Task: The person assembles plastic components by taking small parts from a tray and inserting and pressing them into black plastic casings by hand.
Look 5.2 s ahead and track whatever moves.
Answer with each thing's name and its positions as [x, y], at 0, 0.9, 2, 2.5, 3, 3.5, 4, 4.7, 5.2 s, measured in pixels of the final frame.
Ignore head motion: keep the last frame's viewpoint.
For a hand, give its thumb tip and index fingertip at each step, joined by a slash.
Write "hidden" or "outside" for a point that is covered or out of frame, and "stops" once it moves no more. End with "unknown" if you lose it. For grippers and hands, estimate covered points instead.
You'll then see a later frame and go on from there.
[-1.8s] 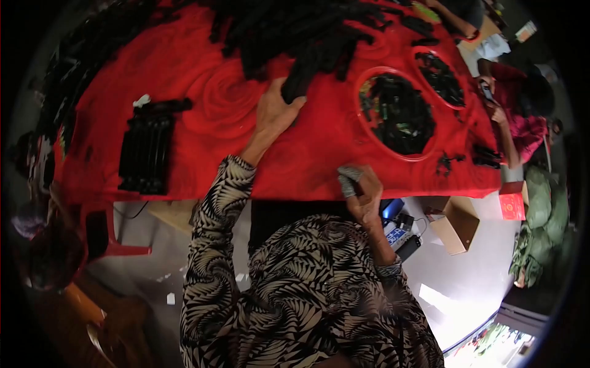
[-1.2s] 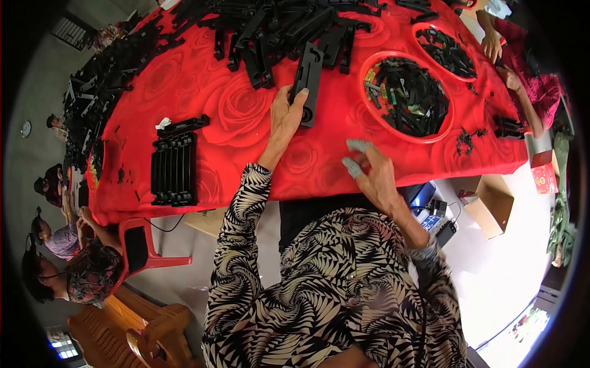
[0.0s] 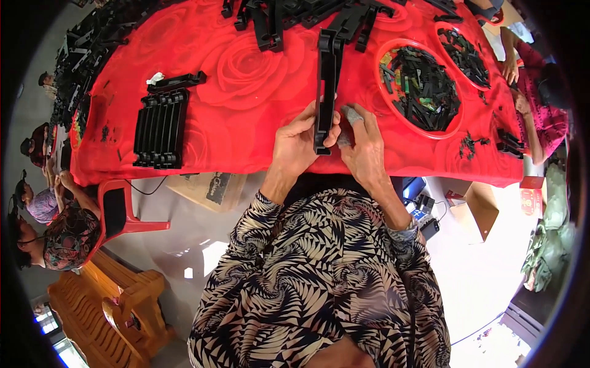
long black plastic casing: [325, 92] [320, 119] [358, 169] [333, 122] stops
left hand: [309, 113]/[333, 100] [332, 139]/[337, 116] [344, 168]/[354, 168] [319, 120]/[338, 129] stops
right hand: [348, 139]/[349, 112] [377, 141]/[375, 132] [395, 136]/[395, 120] [410, 137]/[416, 123] [396, 81]/[393, 67] [396, 87]/[396, 73] [426, 113]/[424, 99] [416, 93]/[412, 86] [402, 119]/[404, 105]

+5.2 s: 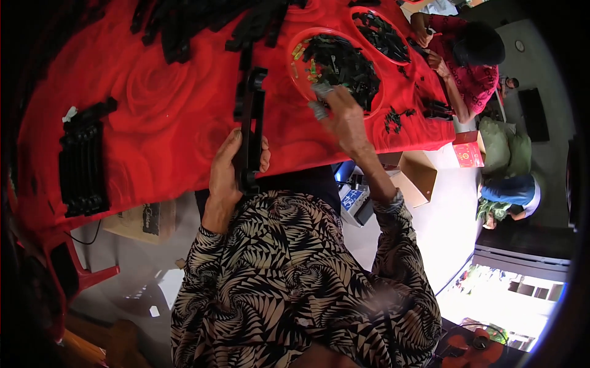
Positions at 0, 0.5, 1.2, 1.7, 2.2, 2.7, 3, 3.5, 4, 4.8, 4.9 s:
long black plastic casing: [252, 130] [252, 129] [251, 130] [251, 131] [253, 131] [254, 132] [254, 131] [260, 138] [268, 173] [260, 176] [261, 175]
left hand: [236, 131]/[255, 135] [236, 131]/[252, 138] [234, 133]/[251, 140] [235, 133]/[252, 139] [236, 132]/[253, 138] [236, 133]/[255, 137] [236, 134]/[256, 140] [242, 138]/[264, 146] [252, 171]/[275, 179] [245, 179]/[259, 179] [247, 179]/[258, 180]
right hand: [320, 109]/[321, 94] [313, 117]/[314, 106] [362, 98]/[363, 85] [355, 106]/[354, 91] [331, 103]/[331, 93] [347, 107]/[340, 96] [325, 99]/[316, 90] [330, 105]/[327, 92] [334, 109]/[334, 101] [282, 177]/[275, 165] [284, 177]/[277, 168]

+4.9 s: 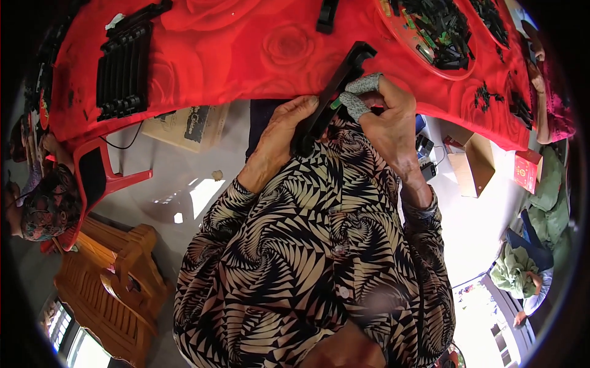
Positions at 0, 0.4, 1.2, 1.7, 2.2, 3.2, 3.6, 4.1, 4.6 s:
long black plastic casing: [331, 98] [332, 98] [332, 97] [332, 95] [336, 111] [330, 127] [328, 139] [315, 123] [299, 97]
small green level vial: [336, 104] [332, 106] hidden hidden hidden hidden hidden [323, 130] hidden
left hand: [313, 98]/[326, 103] [317, 98]/[324, 100] [315, 99]/[324, 100] [313, 95]/[323, 98] [309, 105]/[317, 113] [315, 137]/[322, 120] [319, 148]/[321, 132] [295, 124]/[303, 96] [297, 55]/[303, 49]
right hand: [358, 106]/[354, 94] [352, 111]/[354, 101] [348, 121]/[349, 104] [339, 126]/[344, 110] [361, 141]/[366, 121] [359, 145]/[356, 127] [355, 152]/[352, 132] [354, 145]/[349, 127] [311, 116]/[311, 110]

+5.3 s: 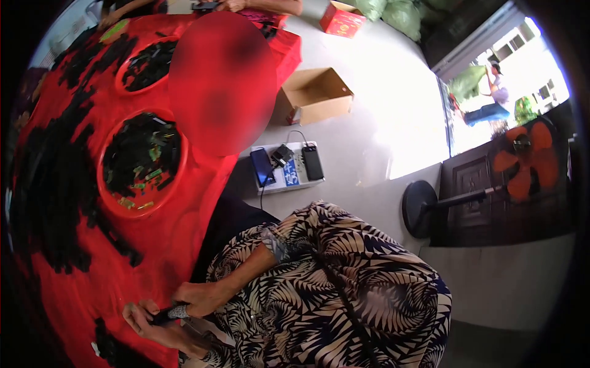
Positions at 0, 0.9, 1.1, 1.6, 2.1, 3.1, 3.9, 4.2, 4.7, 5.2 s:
long black plastic casing: [166, 316] [169, 329] [185, 310] [177, 320] [178, 298] [154, 258] [157, 244] [159, 241] [149, 254] [155, 275]
small green level vial: hidden hidden hidden [182, 319] hidden hidden hidden hidden [170, 258] [172, 259]
left hand: [134, 306]/[134, 306] [142, 329]/[132, 322] [149, 304]/[142, 298] [139, 324]/[137, 319] [143, 328]/[161, 304] [171, 276]/[154, 276] [174, 267]/[156, 257] [172, 264]/[156, 253] [163, 271]/[151, 264] [153, 284]/[154, 272]
right hand: [189, 310]/[186, 312] [183, 327]/[186, 328] [194, 312]/[179, 309] [196, 304]/[185, 301] [192, 280]/[178, 273] [177, 268]/[170, 264] [171, 251]/[161, 251] [170, 248]/[162, 248] [167, 248]/[156, 248] [166, 251]/[160, 243]

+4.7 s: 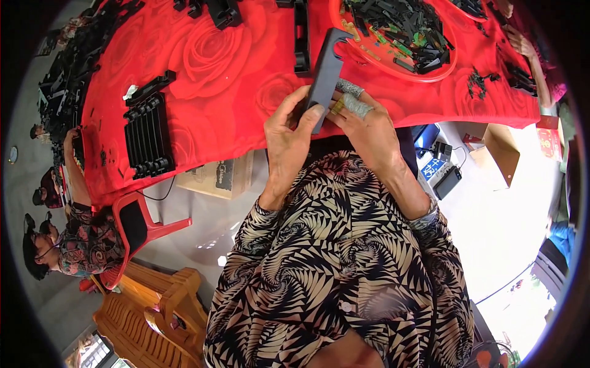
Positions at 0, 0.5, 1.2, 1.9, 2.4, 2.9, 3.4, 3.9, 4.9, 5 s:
long black plastic casing: [324, 81] [307, 101] [318, 133] [318, 134] [318, 134] [318, 133] [318, 133] [317, 133] [310, 147] [310, 151]
small green level vial: [337, 107] [341, 111] [334, 121] [311, 140] [313, 141] [311, 145] [312, 144] [313, 142] [311, 150] [309, 154]
left hand: [319, 108]/[312, 88] [297, 104]/[307, 98] [299, 138]/[319, 136] [296, 141]/[315, 140] [299, 140]/[317, 138] [298, 141]/[317, 137] [299, 141]/[318, 139] [299, 140]/[318, 140] [299, 158]/[305, 155] [297, 164]/[303, 161]
right hand: [349, 100]/[334, 86] [349, 100]/[347, 88] [345, 112]/[342, 98] [329, 137]/[319, 123] [327, 135]/[317, 126] [330, 140]/[320, 131] [337, 148]/[323, 134] [343, 154]/[325, 133] [353, 160]/[331, 139] [356, 158]/[331, 137]

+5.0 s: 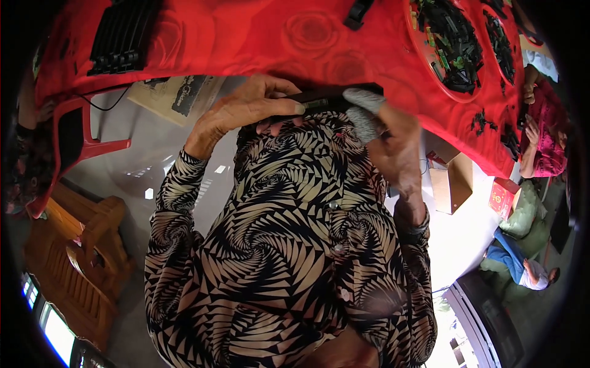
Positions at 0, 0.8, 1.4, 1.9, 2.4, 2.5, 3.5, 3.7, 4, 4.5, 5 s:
long black plastic casing: [318, 101] [318, 120] [321, 123] [320, 131] [323, 124] [324, 120] [321, 79] [321, 78] [322, 79] [320, 85] [325, 88]
left hand: [301, 108]/[302, 108] [306, 127]/[315, 113] [309, 133]/[311, 116] [305, 138]/[304, 122] [311, 133]/[319, 113] [316, 122]/[328, 97] [304, 69]/[323, 71] [310, 76]/[317, 72] [306, 79]/[313, 75] [307, 88]/[313, 80] [316, 99]/[317, 85]
right hand: [365, 128]/[353, 97] [353, 143]/[347, 123] [349, 141]/[343, 124] [346, 153]/[345, 124] [346, 149]/[348, 126] [351, 144]/[352, 122] [343, 119]/[350, 101] [344, 111]/[351, 83] [338, 105]/[338, 80] [337, 106]/[338, 86] [341, 109]/[341, 89]

